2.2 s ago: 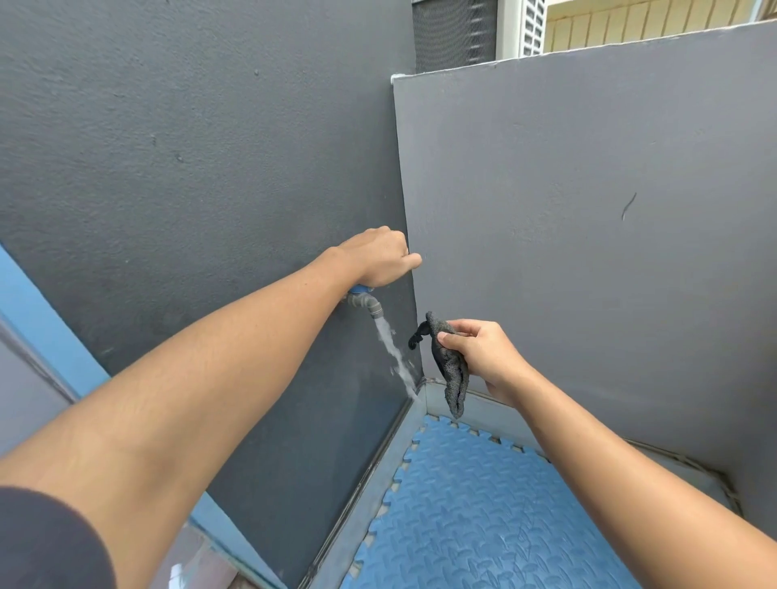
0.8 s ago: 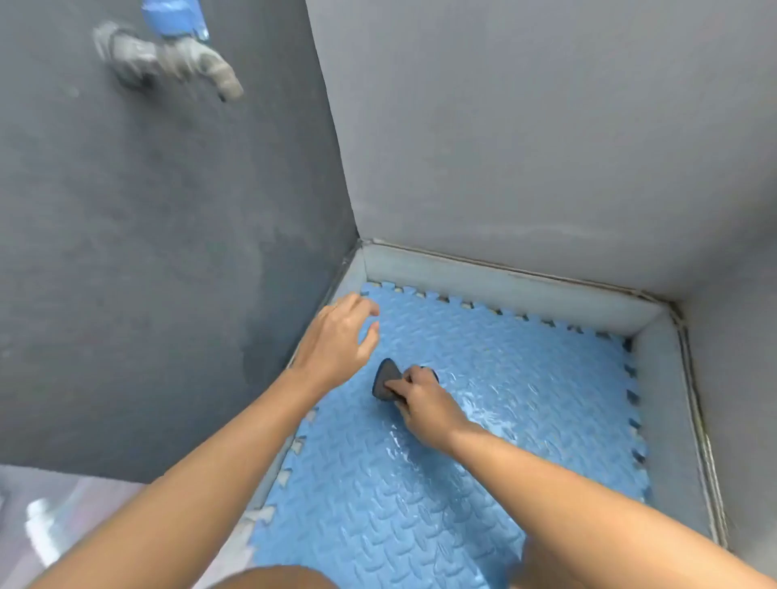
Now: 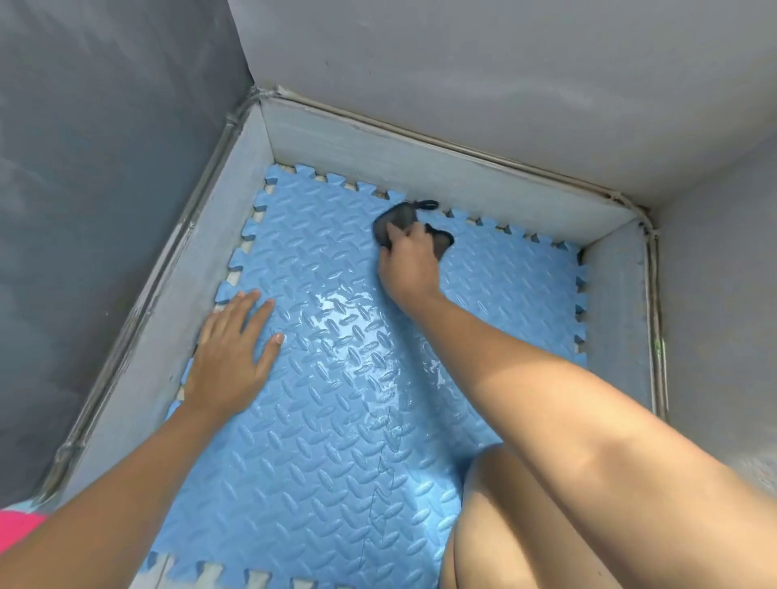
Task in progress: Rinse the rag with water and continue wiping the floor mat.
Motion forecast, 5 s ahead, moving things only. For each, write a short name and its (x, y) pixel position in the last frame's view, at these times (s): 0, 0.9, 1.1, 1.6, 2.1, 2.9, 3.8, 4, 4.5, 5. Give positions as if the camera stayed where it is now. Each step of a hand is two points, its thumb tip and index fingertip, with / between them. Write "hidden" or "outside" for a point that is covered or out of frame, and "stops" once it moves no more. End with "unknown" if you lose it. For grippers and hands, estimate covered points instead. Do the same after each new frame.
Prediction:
dark gray rag: (407, 227) (463, 305) (379, 442) (542, 346) (421, 338) (365, 361) (485, 380) (376, 493) (447, 271) (456, 229)
left hand: (276, 335)/(266, 304) (275, 337)/(264, 302) (276, 335)/(265, 300) (252, 387)/(241, 356) (232, 431)/(219, 391) (199, 430)/(211, 395) stops
right hand: (390, 250)/(392, 234) (452, 326)/(450, 303) (403, 485)/(375, 463) (530, 364)/(534, 345) (431, 360)/(417, 337) (381, 384)/(364, 363) (480, 409)/(476, 382) (396, 523)/(378, 510) (448, 292)/(449, 277) (436, 237)/(441, 230)

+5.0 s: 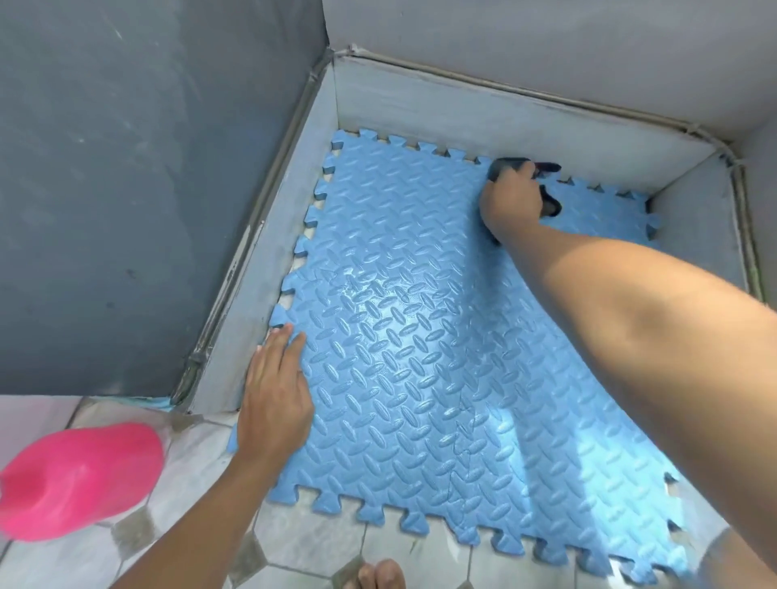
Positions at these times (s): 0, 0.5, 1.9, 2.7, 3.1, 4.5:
dark gray rag: (520, 180) (434, 257) (525, 436) (331, 308) (491, 287) hidden
left hand: (290, 372)/(298, 340) (290, 372)/(296, 341) (289, 370)/(295, 340) (288, 368)/(296, 340) (326, 371)/(302, 336) (372, 342)/(351, 319)
right hand: (500, 188)/(503, 184) (442, 269)/(433, 252) (505, 432)/(481, 417) (367, 307)/(351, 289) (503, 277)/(493, 253) (446, 311)/(432, 290)

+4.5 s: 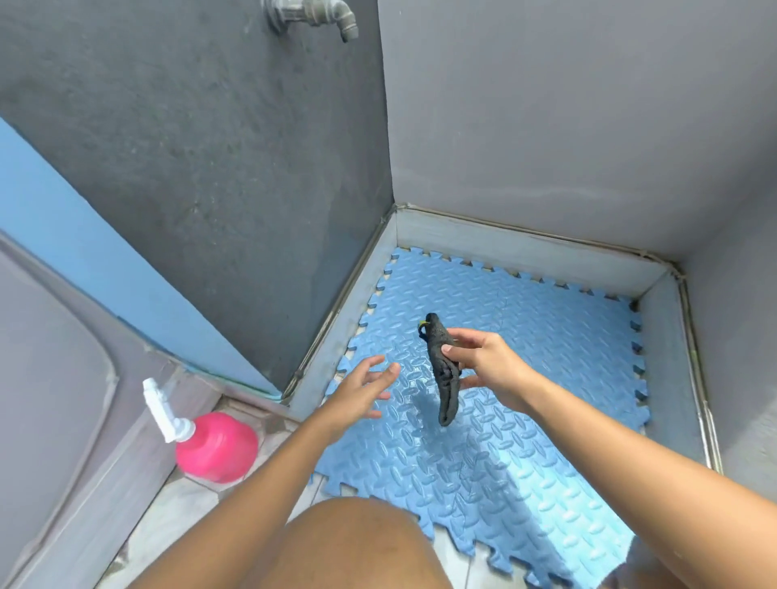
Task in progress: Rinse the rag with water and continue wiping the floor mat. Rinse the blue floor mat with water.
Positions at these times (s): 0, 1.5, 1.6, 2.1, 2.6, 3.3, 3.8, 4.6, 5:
dark gray rag: (443, 367) (244, 509) stops
blue foam floor mat: (492, 395) (492, 374) (492, 369) (488, 379) (426, 329) (392, 321) (384, 319) (392, 310) (383, 310)
left hand: (399, 364)/(390, 359) (339, 404)/(313, 425) (329, 367)/(317, 401) (367, 313)/(357, 339) (307, 240)/(276, 279) (279, 215)/(255, 255) (274, 204)/(239, 248) (280, 191)/(239, 244) (274, 202)/(251, 240)
right hand: (443, 351)/(436, 339) (392, 381)/(388, 384) (393, 366)/(389, 371) (409, 164)/(402, 176) outside outside (376, 163)/(399, 154) (298, 188)/(337, 164) (436, 344)/(463, 324)

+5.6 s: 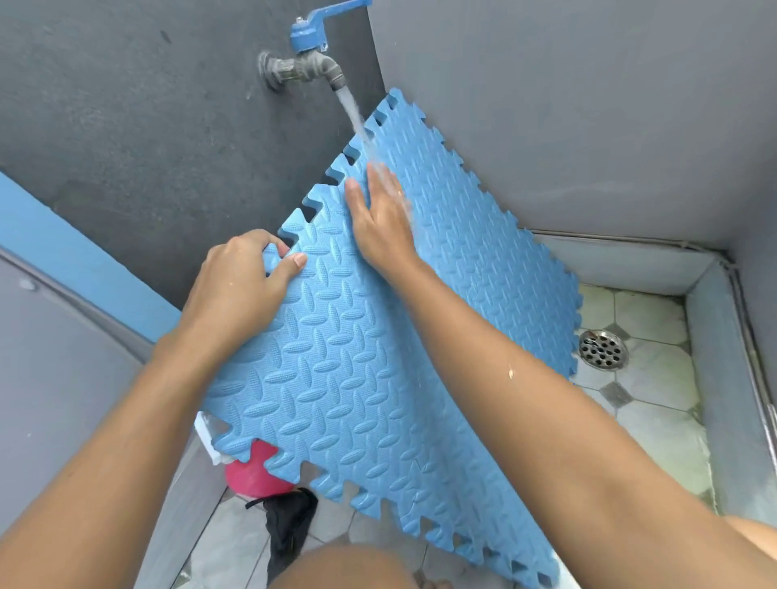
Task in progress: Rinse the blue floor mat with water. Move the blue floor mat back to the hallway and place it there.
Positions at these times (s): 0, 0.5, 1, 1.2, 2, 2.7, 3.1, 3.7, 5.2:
blue foam floor mat: (407, 334) (393, 330) (398, 317) (396, 309) (390, 316) (398, 342) (410, 335) (401, 335) hidden
left hand: (302, 249)/(286, 259) (291, 243)/(283, 251) (295, 241)/(258, 212) (295, 241)/(254, 213) (284, 233)/(247, 206) (280, 233)/(270, 224) (282, 233)/(277, 231) (282, 227)/(280, 224) unknown
right hand: (350, 179)/(364, 171) (505, 252)/(509, 259) (339, 259)/(361, 218) (323, 367)/(341, 313) (287, 257)/(319, 213) (455, 145)/(442, 182) outside/(368, 37) outside/(339, 48) unknown

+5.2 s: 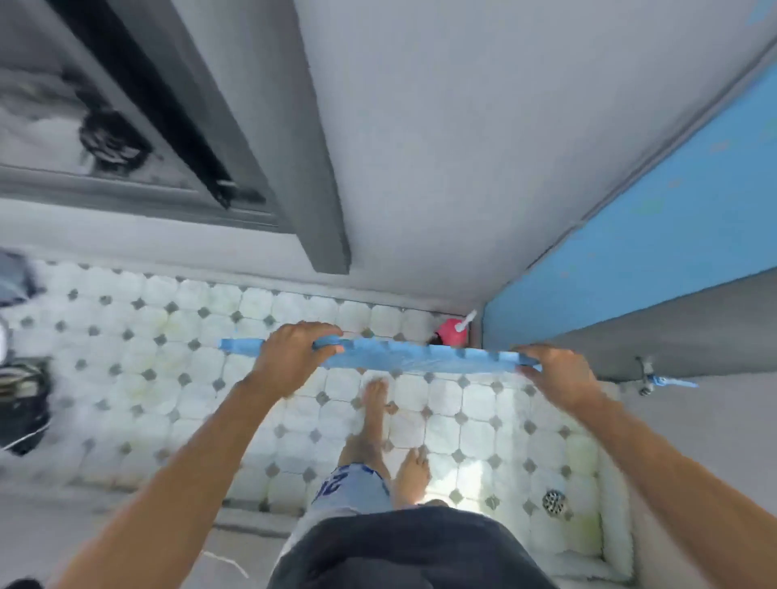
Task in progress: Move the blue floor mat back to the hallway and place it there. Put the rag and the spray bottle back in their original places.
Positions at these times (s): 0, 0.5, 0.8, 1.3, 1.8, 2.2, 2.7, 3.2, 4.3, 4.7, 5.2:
dark gray rag: (435, 340) (435, 340) (435, 340) (435, 340) (435, 340) (435, 340) (435, 340) (435, 340) (431, 347) (429, 359) (458, 357)
blue foam floor mat: (388, 356) (282, 403) (273, 403) (249, 389) (247, 387) (239, 385) stops
pink spray bottle: (454, 332) (454, 332) (454, 332) (454, 332) (454, 332) (454, 332) (454, 332) hidden (450, 328) (452, 331) (494, 372)
left hand: (342, 345)/(339, 342) (111, 475)/(109, 473) (111, 486)/(115, 487) (115, 435)/(121, 440) (124, 416)/(102, 428) (134, 418)/(115, 432) (138, 398)/(118, 411) (197, 373)/(196, 374) (430, 350)/(422, 339) (427, 346)/(430, 352) (482, 340)/(465, 358)
right hand: (520, 372)/(517, 357) (245, 324)/(238, 329) (194, 328)/(192, 332) (186, 306)/(183, 309) (166, 304)/(154, 301) (164, 313)/(141, 312) (179, 331)/(175, 328) (238, 306)/(236, 311) (451, 321)/(466, 320) (460, 351)/(461, 350) (523, 361)/(529, 353)

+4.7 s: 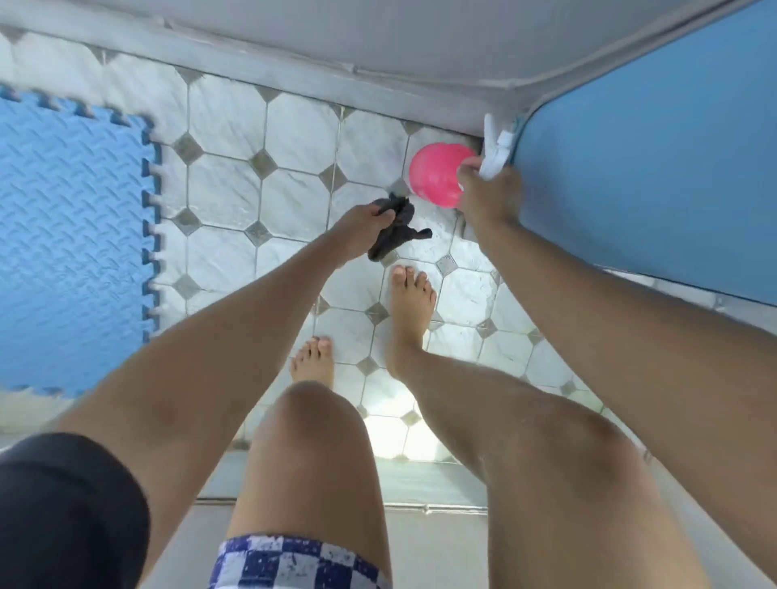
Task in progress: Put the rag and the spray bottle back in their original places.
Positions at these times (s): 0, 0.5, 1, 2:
dark gray rag: (395, 228) hidden hidden outside
pink spray bottle: (447, 172) (636, 493) hidden outside

